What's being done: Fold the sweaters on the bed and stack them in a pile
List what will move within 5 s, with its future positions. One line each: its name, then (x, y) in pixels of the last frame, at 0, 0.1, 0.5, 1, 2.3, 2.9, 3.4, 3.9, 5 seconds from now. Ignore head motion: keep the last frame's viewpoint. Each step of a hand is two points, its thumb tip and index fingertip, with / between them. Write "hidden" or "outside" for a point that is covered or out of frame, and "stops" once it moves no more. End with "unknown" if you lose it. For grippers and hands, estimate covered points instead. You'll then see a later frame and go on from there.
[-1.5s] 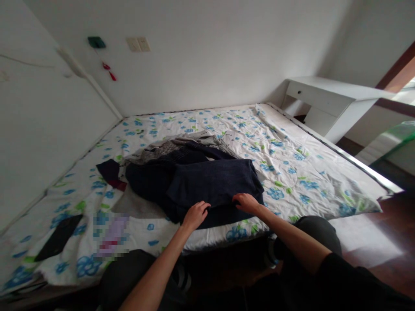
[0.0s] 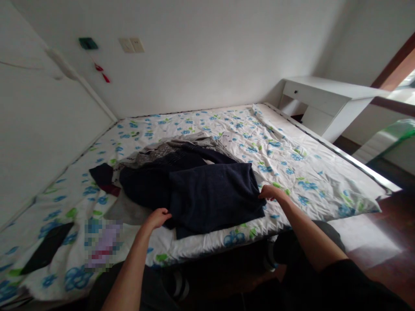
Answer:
plain dark blue sweater: (216, 197) (215, 197) (212, 199) (214, 200) (214, 196) (213, 195) (211, 196) (213, 198) (218, 209)
left hand: (174, 213)/(168, 215) (171, 205)/(167, 206) (181, 179)/(177, 181) unknown
right hand: (259, 198)/(263, 198) (257, 189)/(260, 191) (246, 175)/(249, 178) (250, 171)/(251, 172) (255, 202)/(263, 198) (240, 220)/(236, 213) (248, 201)/(249, 197) (255, 202)/(260, 203) (249, 176)/(253, 178)

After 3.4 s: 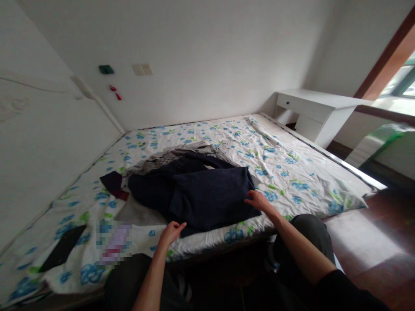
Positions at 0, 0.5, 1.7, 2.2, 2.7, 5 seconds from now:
plain dark blue sweater: (213, 198) (214, 200) (216, 199) (214, 197) (214, 195) (306, 166)
left hand: (192, 222)/(181, 229) (195, 221)/(189, 224) (182, 188)/(181, 191) (182, 183)/(180, 186) (188, 185)/(183, 185) (212, 197)/(211, 189)
right hand: (246, 201)/(247, 198) (253, 203)/(257, 203) (247, 179)/(251, 181) (248, 176)/(252, 178) (247, 178)/(251, 169) (283, 185)/(283, 180)

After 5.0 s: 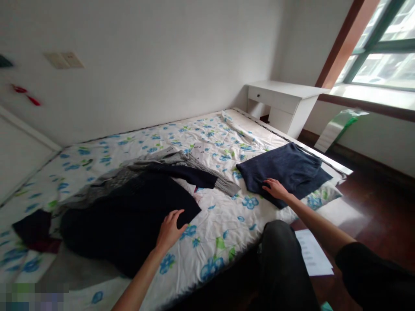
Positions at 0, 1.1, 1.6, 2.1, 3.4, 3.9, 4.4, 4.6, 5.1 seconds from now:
plain dark blue sweater: (285, 172) (289, 181) stops
navy sweater with speckled gray shoulders: (130, 218) (128, 235) (174, 310) (191, 284) (162, 309) (148, 226) (184, 236) stops
left hand: (185, 223)/(184, 211) (154, 258)/(160, 252) outside (136, 277)/(122, 265) (41, 292)/(58, 280) unknown
right hand: (265, 189)/(264, 183) (205, 240)/(209, 244) (204, 239)/(205, 243) unknown

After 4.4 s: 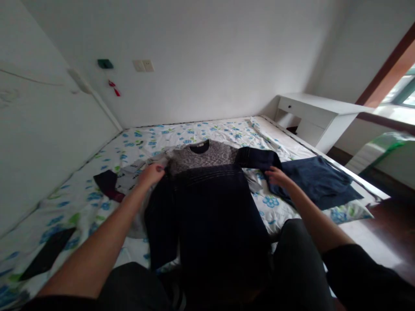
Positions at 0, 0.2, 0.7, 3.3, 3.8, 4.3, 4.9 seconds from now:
left hand: (163, 169)/(161, 169) (187, 215)/(183, 217) (195, 244)/(183, 246) (175, 223)/(167, 227) (168, 226)/(168, 225) (76, 190)/(63, 192) (188, 239)/(180, 238)
right hand: (266, 171)/(270, 167) (249, 208)/(252, 206) (250, 223)/(256, 219) (297, 163)/(297, 160) (284, 167)/(286, 164) (250, 211)/(248, 208) (253, 219)/(254, 219)

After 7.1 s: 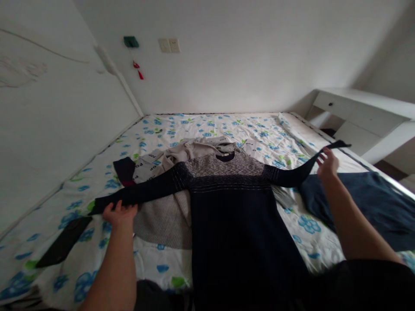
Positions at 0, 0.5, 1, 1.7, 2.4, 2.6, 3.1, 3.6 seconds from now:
left hand: (115, 203)/(122, 200) (108, 204)/(119, 199) (185, 149)/(181, 141) (196, 189)/(196, 184) (194, 190)/(189, 184) (196, 195)/(190, 186) unknown
right hand: (323, 153)/(319, 148) (198, 218)/(191, 214) (264, 219)/(254, 215) (269, 211)/(262, 202) (278, 198)/(275, 201) (278, 207)/(278, 210) (280, 217)/(282, 219) (282, 235)/(286, 231)

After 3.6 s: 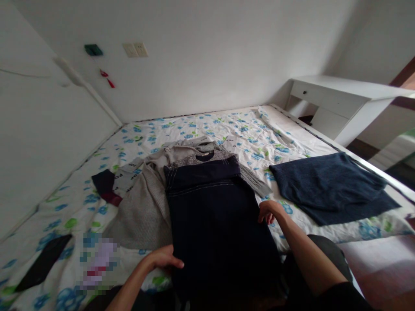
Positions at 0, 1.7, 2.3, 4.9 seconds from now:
navy sweater with speckled gray shoulders: (217, 220) (214, 218) (216, 234) (216, 227)
right hand: (258, 224)/(261, 220) (232, 163)/(237, 160) (257, 194)/(255, 191) (246, 180)/(245, 184)

